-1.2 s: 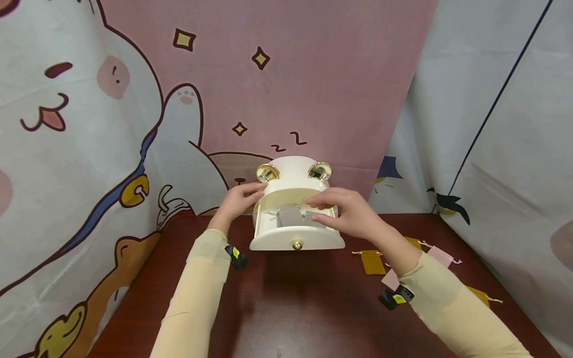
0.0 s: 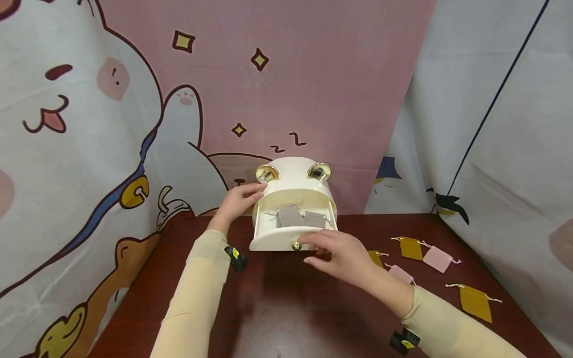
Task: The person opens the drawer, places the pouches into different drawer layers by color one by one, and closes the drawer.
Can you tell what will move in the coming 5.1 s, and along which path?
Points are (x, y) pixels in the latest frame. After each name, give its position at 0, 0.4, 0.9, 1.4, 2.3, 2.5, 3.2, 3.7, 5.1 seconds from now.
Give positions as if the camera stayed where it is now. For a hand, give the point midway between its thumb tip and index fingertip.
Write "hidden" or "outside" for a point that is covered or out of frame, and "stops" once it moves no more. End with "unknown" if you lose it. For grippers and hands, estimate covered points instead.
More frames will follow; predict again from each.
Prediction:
cream arched drawer with gold knob: (295, 230) (295, 230) (296, 230) (296, 230) (296, 214) (295, 210) (295, 204) stops
right hand: (308, 253) (306, 252) (302, 252) (302, 249) (302, 223) (302, 218) (300, 208) (303, 210) (299, 232)

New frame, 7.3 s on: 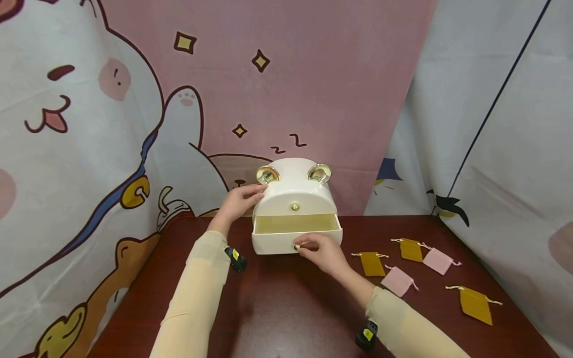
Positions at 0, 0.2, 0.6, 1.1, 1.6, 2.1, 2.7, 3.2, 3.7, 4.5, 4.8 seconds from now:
cream rectangular drawer with gold knob: (296, 236) (297, 239) (297, 240) (297, 240) (297, 241) (297, 240) (298, 247) stops
right hand: (302, 248) (303, 252) (303, 254) (301, 253) (305, 260) (301, 254) (301, 263) (300, 271) (303, 272) (350, 278) (370, 274)

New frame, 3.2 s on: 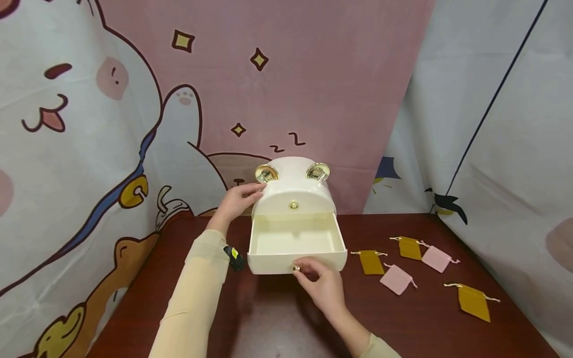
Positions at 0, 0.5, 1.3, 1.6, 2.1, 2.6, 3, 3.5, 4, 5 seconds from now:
pink drawstring pouch: (396, 279) (396, 279) (396, 279) (396, 279) (396, 279) (396, 279) (396, 280) (396, 279) (397, 279) (390, 257)
right hand: (299, 269) (302, 271) (349, 277) (369, 272) (394, 265) (404, 266) (404, 269) (404, 270) (406, 270) (403, 242)

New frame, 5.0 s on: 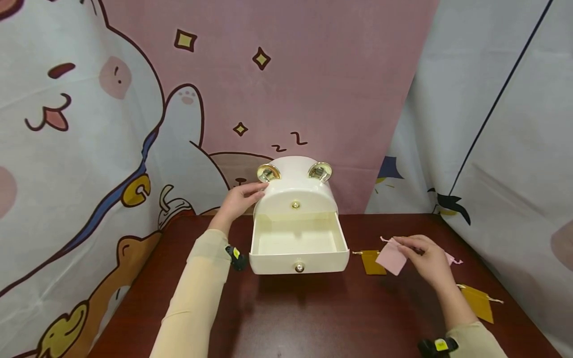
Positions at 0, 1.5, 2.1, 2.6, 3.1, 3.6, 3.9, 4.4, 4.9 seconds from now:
pink drawstring pouch: (392, 258) (300, 227) (291, 247) stops
right hand: (405, 243) (303, 211) (306, 215) (334, 218) (371, 228) (400, 244) (412, 248) (435, 250) (443, 252)

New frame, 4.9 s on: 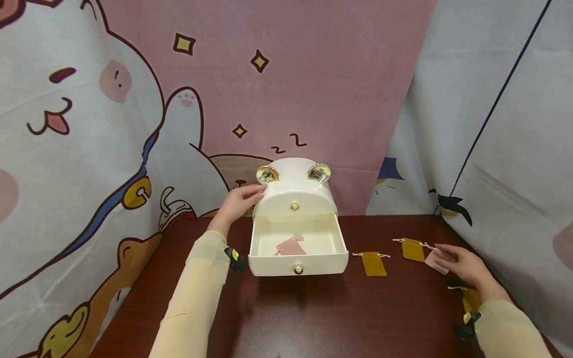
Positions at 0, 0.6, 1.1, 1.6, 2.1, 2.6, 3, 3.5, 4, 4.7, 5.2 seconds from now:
pink drawstring pouch: (438, 262) (438, 262) (437, 262) (433, 267) (424, 261) (405, 248) (380, 234) (355, 222) (323, 227) (310, 248) (310, 248)
right hand: (444, 254) (449, 255) (451, 257) (449, 258) (441, 251) (423, 236) (397, 222) (371, 210) (334, 213) (319, 224) (322, 227)

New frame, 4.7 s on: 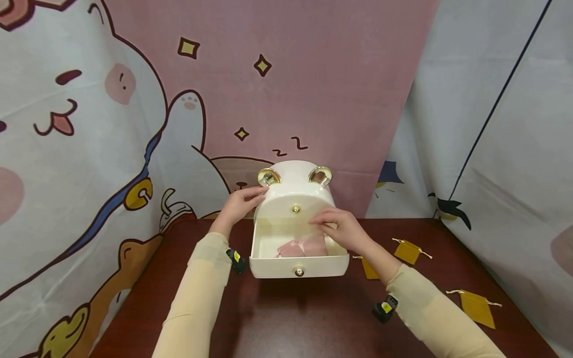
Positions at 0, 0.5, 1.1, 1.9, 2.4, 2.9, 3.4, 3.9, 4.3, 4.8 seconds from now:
cream rectangular drawer with gold knob: (299, 253) (299, 253) (299, 253) (299, 253) (299, 253) (299, 253) (298, 249) (298, 237) (297, 233) (296, 230)
right hand: (320, 226) (323, 229) (323, 247) (316, 277) (307, 278) (304, 276) (303, 268) (304, 248) (303, 239) (303, 231)

